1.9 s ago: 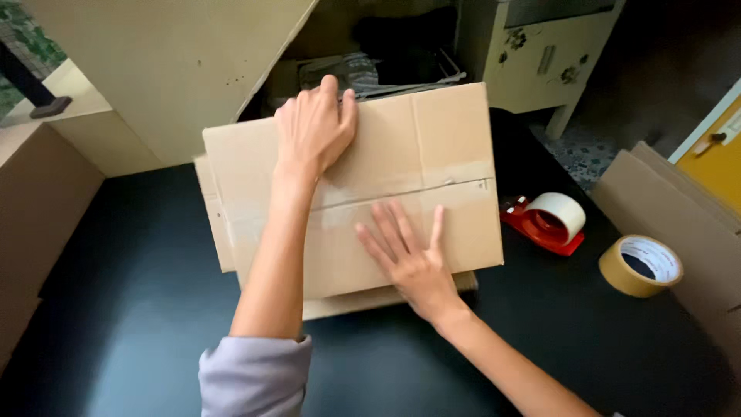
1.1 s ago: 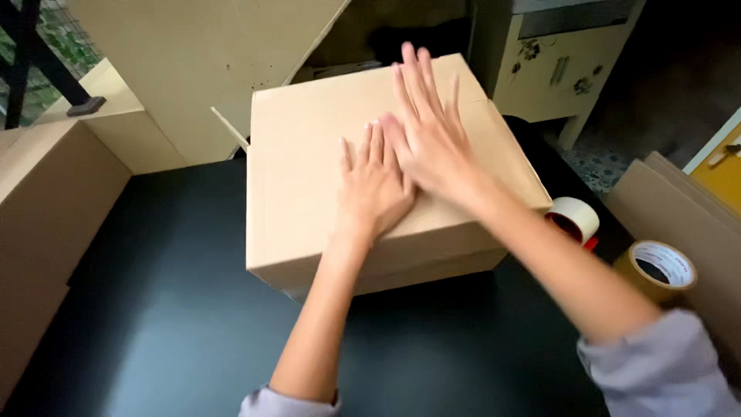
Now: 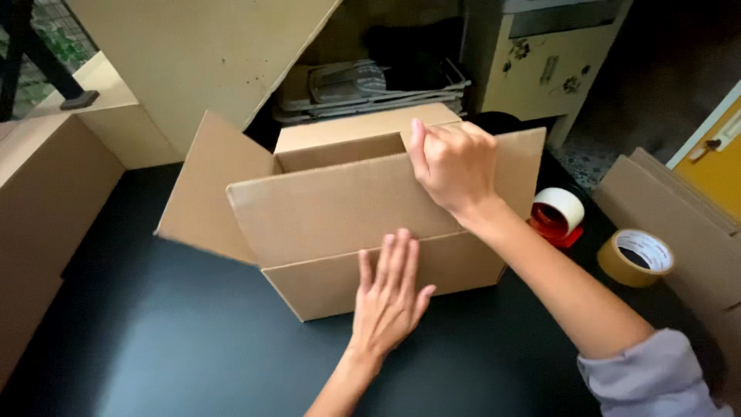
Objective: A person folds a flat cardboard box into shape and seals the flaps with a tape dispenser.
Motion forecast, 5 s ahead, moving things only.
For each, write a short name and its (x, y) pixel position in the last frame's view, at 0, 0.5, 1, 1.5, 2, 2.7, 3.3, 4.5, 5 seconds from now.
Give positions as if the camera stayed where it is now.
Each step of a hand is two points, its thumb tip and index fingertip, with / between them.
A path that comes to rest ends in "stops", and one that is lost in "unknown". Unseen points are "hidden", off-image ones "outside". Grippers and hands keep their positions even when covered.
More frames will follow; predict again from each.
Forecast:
brown cardboard box: (376, 214) (372, 213) (385, 210) (385, 216) (389, 214) (390, 217) (383, 204) (382, 188) (383, 184)
left hand: (431, 285)/(412, 243) (183, 270)/(162, 210) (206, 148)/(249, 130) (315, 170)/(294, 155) (313, 174)/(295, 155) (303, 176)/(294, 155) (298, 173)/(295, 151) (375, 94)/(359, 93) (353, 66)/(338, 66)
right hand: (416, 125)/(427, 159) (426, 299)/(421, 207) (411, 276)/(430, 233) (419, 249)/(420, 234) (488, 177)/(476, 128) (496, 245)/(492, 202) (496, 190)/(531, 148) (386, 193)/(393, 166) (395, 190)/(398, 163)

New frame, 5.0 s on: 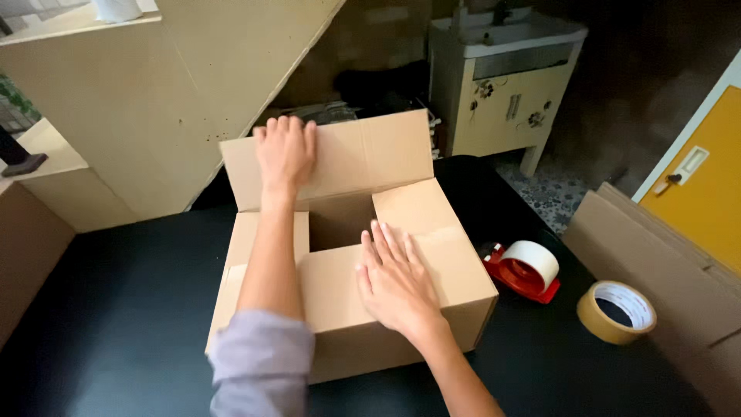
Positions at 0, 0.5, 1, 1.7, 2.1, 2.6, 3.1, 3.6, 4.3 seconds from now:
brown cardboard box: (350, 261) (360, 283) (361, 290) (365, 292) (366, 300) (359, 298) (366, 300) stops
red tape dispenser with clear tape: (523, 270) (523, 270) (523, 270) (536, 234) (404, 234) (395, 235) (342, 222) (251, 244) (235, 265)
left hand: (316, 130)/(301, 130) (342, 266)/(330, 236) (344, 276)/(333, 243) (348, 282)/(336, 243) (344, 286)/(330, 248) (342, 223)/(339, 242) (294, 231)/(297, 237) (197, 261)/(200, 268) (223, 290)/(227, 300)
right hand: (362, 270)/(365, 236) (365, 273)/(373, 235) (446, 248)/(422, 219) (529, 223)/(551, 196) (402, 222)/(407, 180) (411, 238)/(427, 222) (378, 213)/(348, 145) (274, 232)/(262, 195) (261, 259)/(242, 212)

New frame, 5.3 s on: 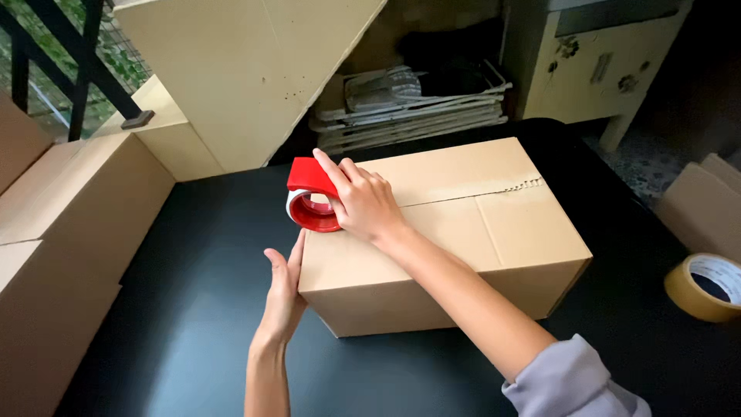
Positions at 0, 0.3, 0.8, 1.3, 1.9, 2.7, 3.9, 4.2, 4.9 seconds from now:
brown cardboard box: (438, 234) (437, 235) (437, 236) (429, 236) (435, 232) (423, 230) (405, 249) stops
red tape dispenser with clear tape: (315, 196) (316, 194) (314, 193) (399, 178) (581, 187) (575, 187) (583, 212) (588, 226) (594, 214)
left hand: (258, 237)/(315, 216) (258, 204)/(330, 188) (335, 225)/(275, 184) (344, 242)/(278, 184) (349, 237)/(290, 179) (430, 196)/(403, 179) (579, 142)/(537, 168) (578, 138)/(534, 167) (579, 141)/(549, 138)
right hand: (331, 196)/(318, 155) (331, 196)/(319, 153) (337, 199)/(318, 152) (424, 188)/(399, 131) (571, 193)/(582, 183) (543, 208)/(558, 197) (588, 204)/(595, 203) (588, 228)/(636, 223) (623, 222)/(607, 189)

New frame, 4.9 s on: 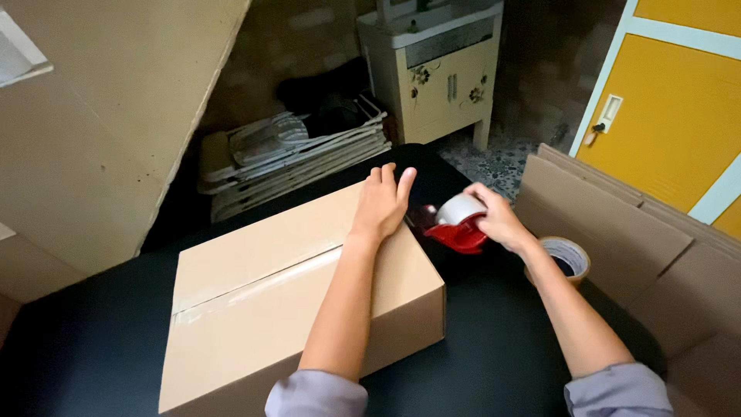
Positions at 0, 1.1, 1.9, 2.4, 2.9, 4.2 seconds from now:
red tape dispenser with clear tape: (454, 224) (438, 247) (433, 240) (435, 233) stops
left hand: (412, 171)/(396, 170) (432, 212)/(411, 223) (436, 232)/(416, 214) (411, 203)/(417, 209) (415, 205)/(418, 207) (416, 214)/(412, 202)
right hand: (476, 225)/(456, 200) (435, 253)/(439, 233) (441, 245)/(424, 229) (437, 240)/(427, 226) stops

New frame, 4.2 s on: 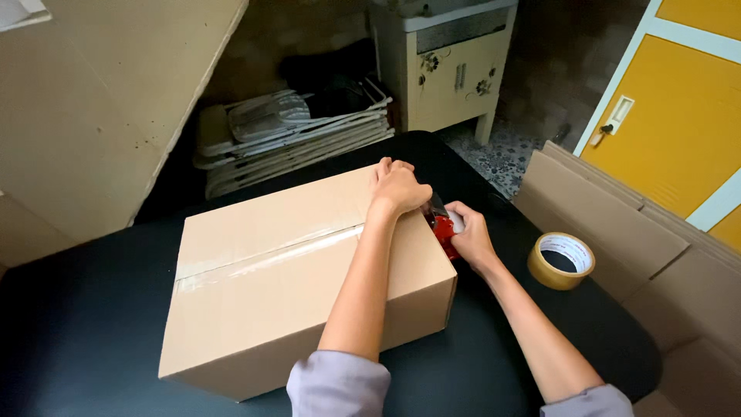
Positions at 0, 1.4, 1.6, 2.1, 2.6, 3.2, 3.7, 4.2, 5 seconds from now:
red tape dispenser with clear tape: (443, 226) (448, 226) (451, 226) (451, 222) (447, 227) (448, 227) (446, 228) (458, 220) (480, 230)
left hand: (420, 202)/(417, 189) (420, 194)/(417, 185) (439, 195)/(428, 202) (437, 210)/(423, 200) (440, 214)/(427, 207) (440, 216)/(430, 207) (434, 213)/(429, 209) (421, 198)/(417, 189) (417, 153)/(401, 160)
right hand: (437, 228)/(435, 216) (438, 224)/(434, 215) (440, 223)/(436, 213) (454, 226)/(443, 206) (440, 231)/(434, 215) (436, 231)/(434, 217) (442, 231)/(436, 216) (466, 221)/(462, 195) (423, 203)/(412, 187)

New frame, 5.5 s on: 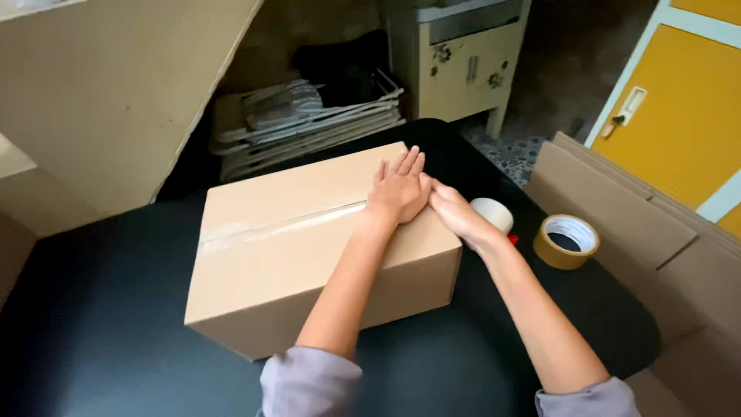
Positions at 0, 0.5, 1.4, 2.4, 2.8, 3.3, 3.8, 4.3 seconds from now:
brown cardboard box: (324, 249) (332, 248) (215, 270) (24, 390) outside outside outside outside
left hand: (423, 177)/(420, 158) (244, 211)/(242, 188) (179, 259)/(148, 254) (36, 403)/(47, 371) outside outside outside outside
right hand: (417, 194)/(406, 175) (421, 191)/(421, 175) (281, 202)/(292, 187) (86, 398)/(91, 343) (12, 348)/(27, 306) outside outside outside

